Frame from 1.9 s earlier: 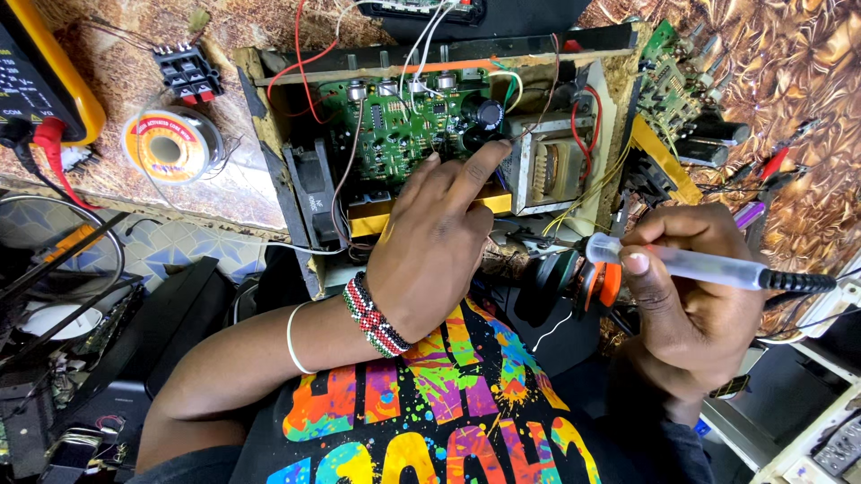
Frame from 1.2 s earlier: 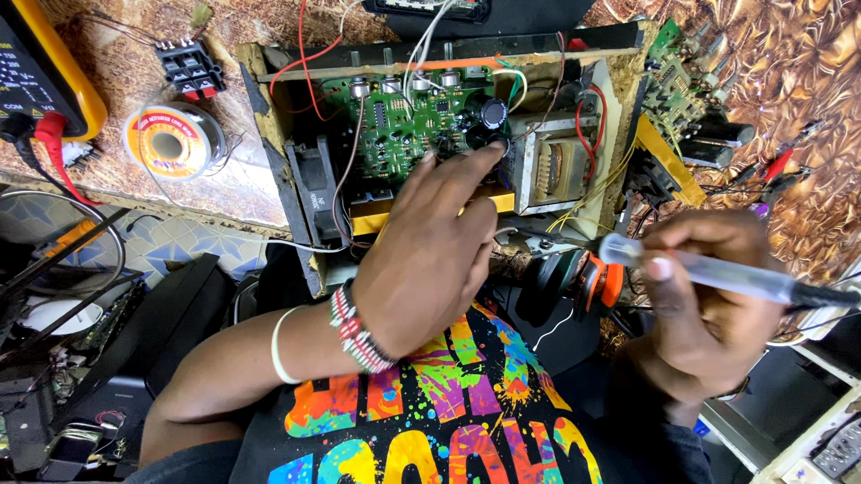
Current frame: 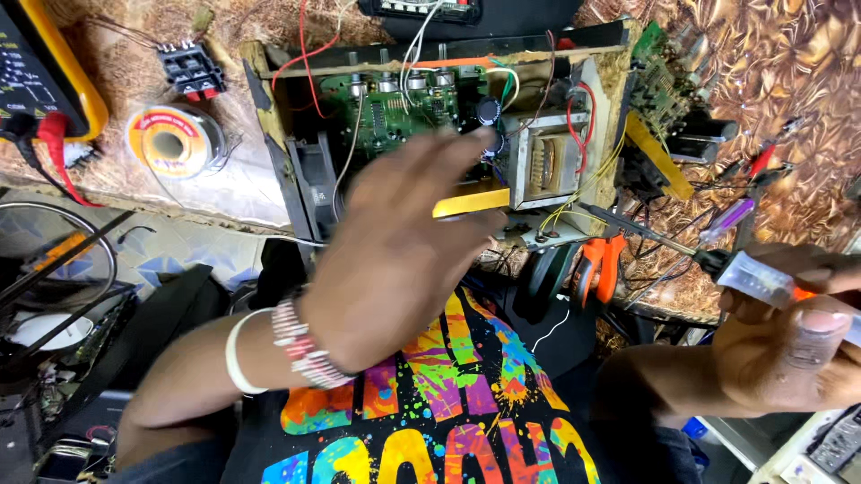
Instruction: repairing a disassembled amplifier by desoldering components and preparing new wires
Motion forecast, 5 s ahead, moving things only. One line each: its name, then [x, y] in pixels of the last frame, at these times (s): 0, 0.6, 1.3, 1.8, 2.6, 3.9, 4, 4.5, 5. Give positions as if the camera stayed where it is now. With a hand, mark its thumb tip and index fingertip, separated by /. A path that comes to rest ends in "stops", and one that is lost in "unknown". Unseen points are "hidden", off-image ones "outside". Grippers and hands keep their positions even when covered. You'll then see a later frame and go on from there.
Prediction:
soldering iron with translucent handle: [747, 276] [734, 276] [642, 243] [631, 233] [633, 240] [800, 356] [810, 344] [744, 243] [728, 251]
short blue wire piece: hidden hidden hidden hidden hidden [515, 231] [492, 244] [90, 12] outside
left hand: [492, 241]/[498, 225] [488, 199]/[538, 155] [508, 212]/[496, 221] [514, 216]/[513, 201] [514, 217]/[514, 201] [492, 245]/[493, 214] [459, 264]/[466, 264] [121, 62]/[99, 52] [332, 224]/[321, 196]
right hand: [816, 316]/[792, 294] [770, 283]/[789, 265] [619, 217]/[641, 220] [595, 197]/[620, 208] [597, 210]/[623, 210] [840, 414]/[798, 414] [831, 372]/[833, 395] [796, 328]/[759, 314] [785, 370]/[756, 323]

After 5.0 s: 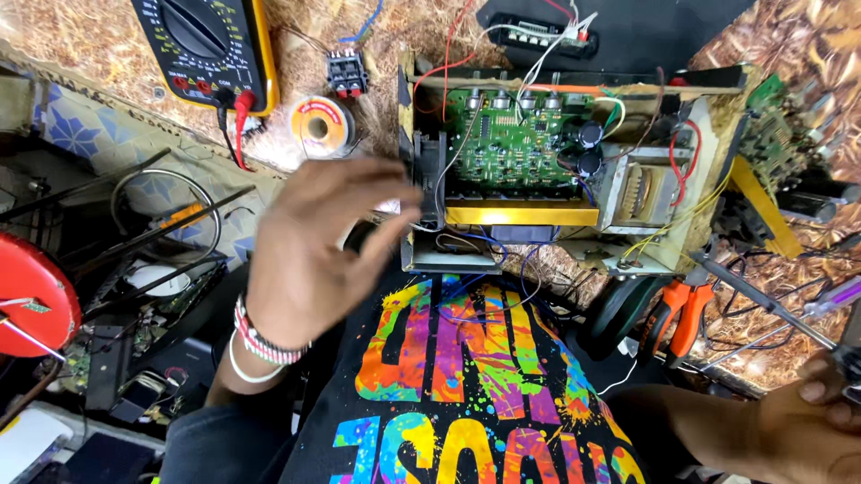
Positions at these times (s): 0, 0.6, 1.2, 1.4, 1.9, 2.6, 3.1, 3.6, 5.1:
soldering iron with translucent handle: [810, 332] [725, 365] [702, 352] [696, 348] [714, 352] [735, 360] [763, 362] [778, 374] [624, 276]
left hand: [421, 216]/[417, 194] [470, 254]/[459, 262] [469, 228]/[485, 201] [469, 233]/[445, 248] [438, 205]/[464, 192] [500, 216]/[479, 236] [485, 156]/[480, 162] [464, 288]/[456, 285] [480, 222]/[476, 223]
right hand: outside/[838, 420] [828, 427]/[789, 381] [800, 414]/[773, 372] [796, 399]/[762, 364] [809, 404]/[775, 355] [817, 423]/[733, 393] [833, 453]/[754, 404] [830, 480]/[768, 424] [593, 257]/[592, 262]

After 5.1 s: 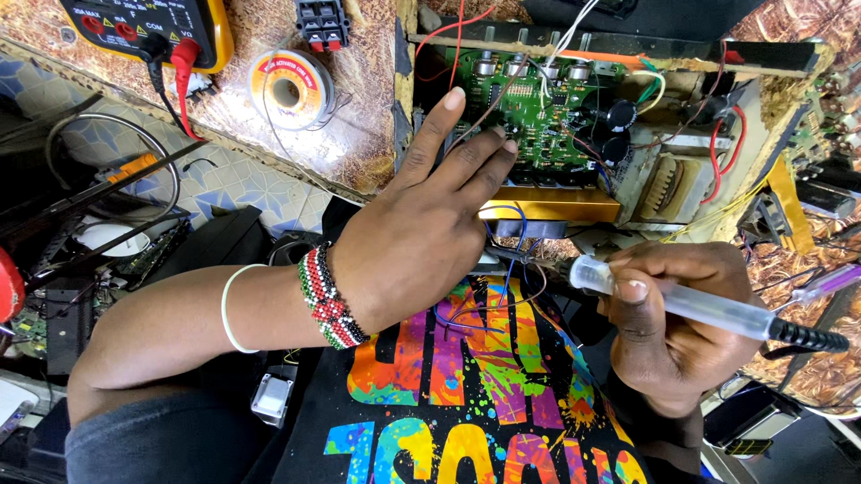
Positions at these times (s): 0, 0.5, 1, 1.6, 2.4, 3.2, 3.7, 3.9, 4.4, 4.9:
soldering iron with translucent handle: [659, 293] [658, 293] [644, 315] [633, 322] [640, 330] [630, 333] [651, 347] [669, 351] [668, 353] [607, 303]
left hand: [491, 217]/[483, 214] [494, 218]/[493, 196] [492, 224]/[478, 229] [491, 219]/[483, 222] [487, 208]/[475, 224] [491, 211]/[469, 230] [493, 216]/[464, 237] [491, 222]/[460, 242] [480, 228]/[447, 245] [464, 236]/[445, 237]
right hand: [627, 272]/[618, 270] [627, 275]/[622, 267] [600, 297]/[605, 282] [572, 304]/[583, 286] [609, 316]/[607, 301] [590, 316]/[585, 304] [656, 345]/[642, 335] [721, 379]/[692, 355] [711, 378]/[686, 348] [579, 302]/[569, 278]

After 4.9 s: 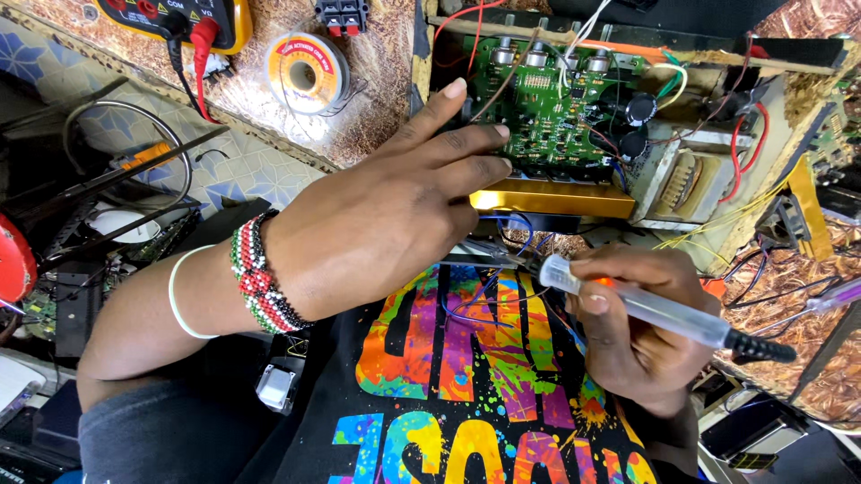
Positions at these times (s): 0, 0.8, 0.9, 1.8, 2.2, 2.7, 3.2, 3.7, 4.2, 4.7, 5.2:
soldering iron with translucent handle: [622, 294] [618, 293] [617, 287] [683, 308] [708, 320] [670, 333] [633, 306] [611, 293] stops
left hand: [478, 221]/[459, 222] [485, 203]/[461, 218] [493, 200]/[467, 216] [449, 167]/[470, 150] [420, 234]/[419, 188] [496, 221]/[459, 238] [452, 238]/[425, 254] [456, 221]/[431, 236] [475, 217]/[455, 226] [502, 185]/[469, 207] [484, 202]/[462, 223]
right hand: [593, 292]/[583, 269] [585, 283]/[567, 265] [589, 278]/[572, 263] [713, 323]/[689, 291] [779, 370]/[743, 325] [684, 339]/[655, 307] [620, 304]/[598, 280] [594, 289]/[586, 265] [591, 287]/[586, 259] [589, 289]/[588, 259] [582, 291]/[584, 267]

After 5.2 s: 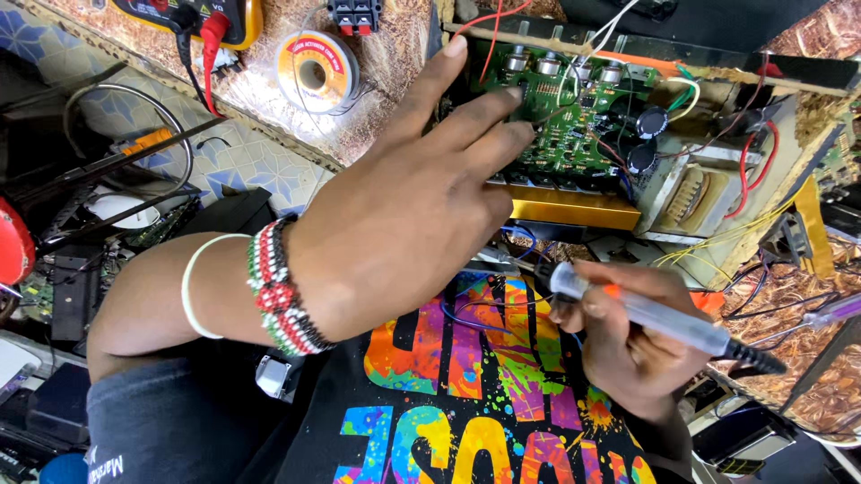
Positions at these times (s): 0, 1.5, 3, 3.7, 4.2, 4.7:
soldering iron with translucent handle: [622, 302] [616, 311] [674, 372] [628, 322] [627, 317] [620, 340]
left hand: [495, 206]/[473, 226] [501, 222]/[486, 223] [482, 207]/[562, 147] [498, 227]/[486, 213] [500, 229]/[482, 226] [506, 218]/[490, 223]
right hand: [590, 299]/[594, 274] [597, 309]/[572, 280] [714, 411]/[677, 361] [612, 320]/[587, 295] [615, 307]/[587, 290] [585, 328]/[577, 304]

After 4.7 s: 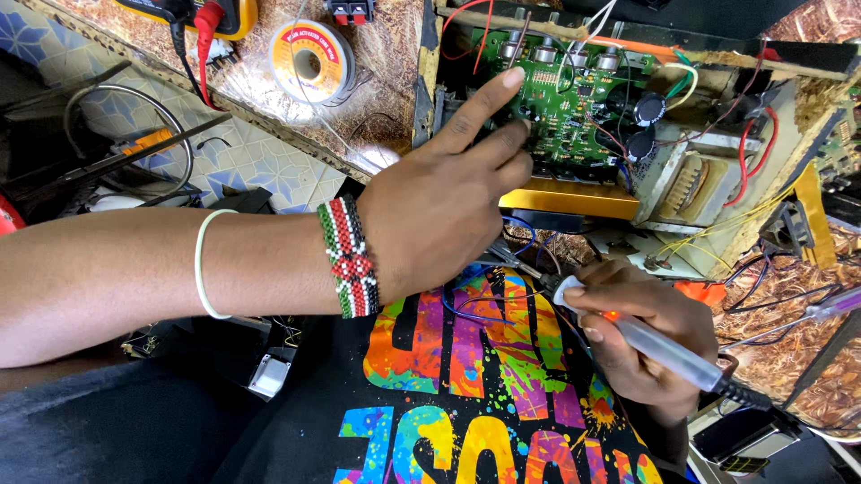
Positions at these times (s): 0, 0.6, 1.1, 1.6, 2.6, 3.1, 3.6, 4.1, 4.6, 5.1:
soldering iron with translucent handle: [626, 327] [625, 328] [634, 303] [634, 300] [693, 333] [764, 359] [771, 364] [768, 370] [771, 366] [780, 349]
short blue wire piece: hidden hidden hidden hidden hidden [394, 260] [298, 7] stops
left hand: [508, 205]/[491, 211] [511, 205]/[486, 215] [509, 202]/[487, 217] [507, 206]/[485, 227] [497, 226]/[470, 235] [351, 246]/[363, 243] [342, 204]/[346, 196] [423, 213]/[553, 187] [477, 256]/[438, 249] [257, 88]/[256, 28]
right hand: [589, 315]/[581, 290] [592, 330]/[575, 303] [610, 305]/[587, 278] [608, 297]/[591, 270] [705, 366]/[690, 322] [849, 440]/[800, 386] [856, 449]/[810, 388] [855, 454]/[803, 391] [858, 456]/[810, 389] [855, 410]/[823, 383]

